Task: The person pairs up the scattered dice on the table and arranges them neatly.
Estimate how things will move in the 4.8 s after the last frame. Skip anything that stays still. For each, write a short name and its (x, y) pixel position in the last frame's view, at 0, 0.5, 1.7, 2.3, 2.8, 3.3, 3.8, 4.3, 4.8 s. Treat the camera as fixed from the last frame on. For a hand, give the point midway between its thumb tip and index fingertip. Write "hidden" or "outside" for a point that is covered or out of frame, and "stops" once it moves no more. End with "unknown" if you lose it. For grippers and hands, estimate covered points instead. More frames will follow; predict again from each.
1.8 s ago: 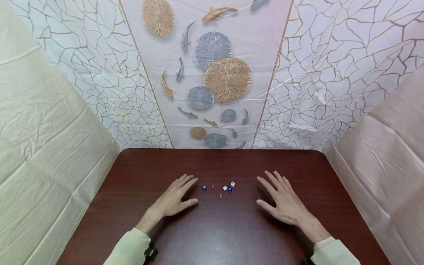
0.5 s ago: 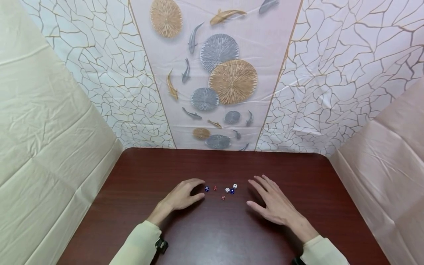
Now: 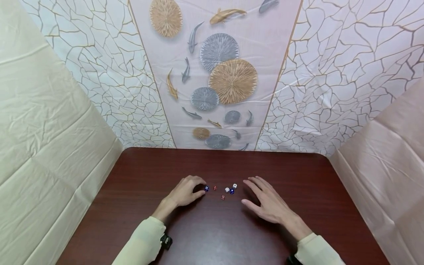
blue die: (207, 188) (206, 189) (207, 195) (211, 205) (214, 214) (216, 226) (216, 230) stops
left hand: (210, 187) (211, 188) (213, 194) (216, 203) (218, 213) (221, 225) (221, 228) stops
right hand: (247, 190) (242, 191) (240, 194) (240, 195) stops

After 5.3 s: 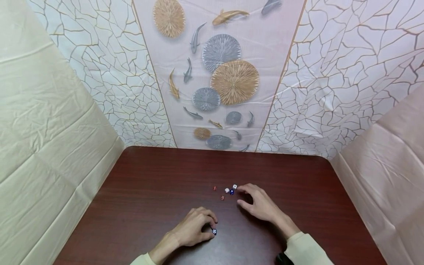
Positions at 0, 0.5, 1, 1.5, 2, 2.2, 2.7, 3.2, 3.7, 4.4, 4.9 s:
blue die: (232, 192) (232, 192) (232, 192) (231, 192) (232, 192) (232, 192) (233, 194) (234, 198) (232, 208) (226, 223) (225, 229)
right hand: (241, 193) (239, 192) (237, 192) (236, 192) (235, 192) (236, 192) (237, 193) (237, 197) (236, 207) (230, 223) (228, 229)

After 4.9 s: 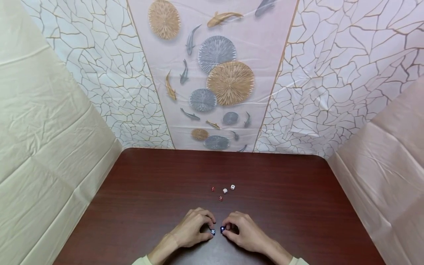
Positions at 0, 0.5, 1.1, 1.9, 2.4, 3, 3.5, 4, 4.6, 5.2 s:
left hand: (218, 232) (218, 232) (218, 231) (218, 232) (218, 231) (218, 232) (220, 229) (217, 216) (214, 203) (221, 198)

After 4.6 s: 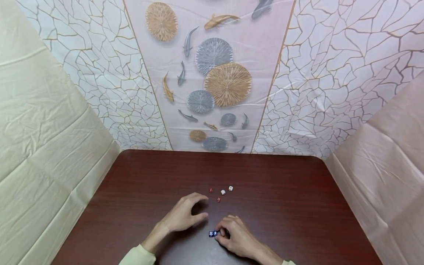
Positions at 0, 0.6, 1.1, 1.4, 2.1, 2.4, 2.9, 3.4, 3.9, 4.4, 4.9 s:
small red die: (219, 199) (219, 199) (219, 199) (218, 200) (219, 200) (219, 200) (219, 200) (219, 200) (219, 200) (216, 202) (213, 207)
left hand: (212, 205) (219, 199) (221, 199) (222, 199) (222, 199) (222, 199) (222, 199) (222, 200) (222, 200) (219, 202) (216, 206)

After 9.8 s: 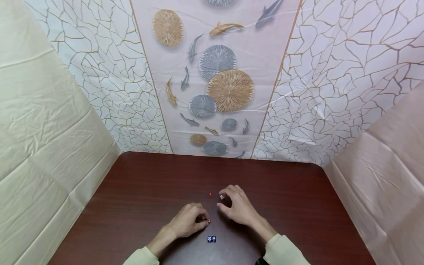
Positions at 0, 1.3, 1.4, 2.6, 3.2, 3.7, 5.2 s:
small red die: (210, 194) (210, 194) (210, 194) (211, 194) (212, 195) (215, 196) (216, 221)
right hand: (223, 198) (217, 194) (217, 194) (215, 194) (217, 193) (220, 196) (221, 220)

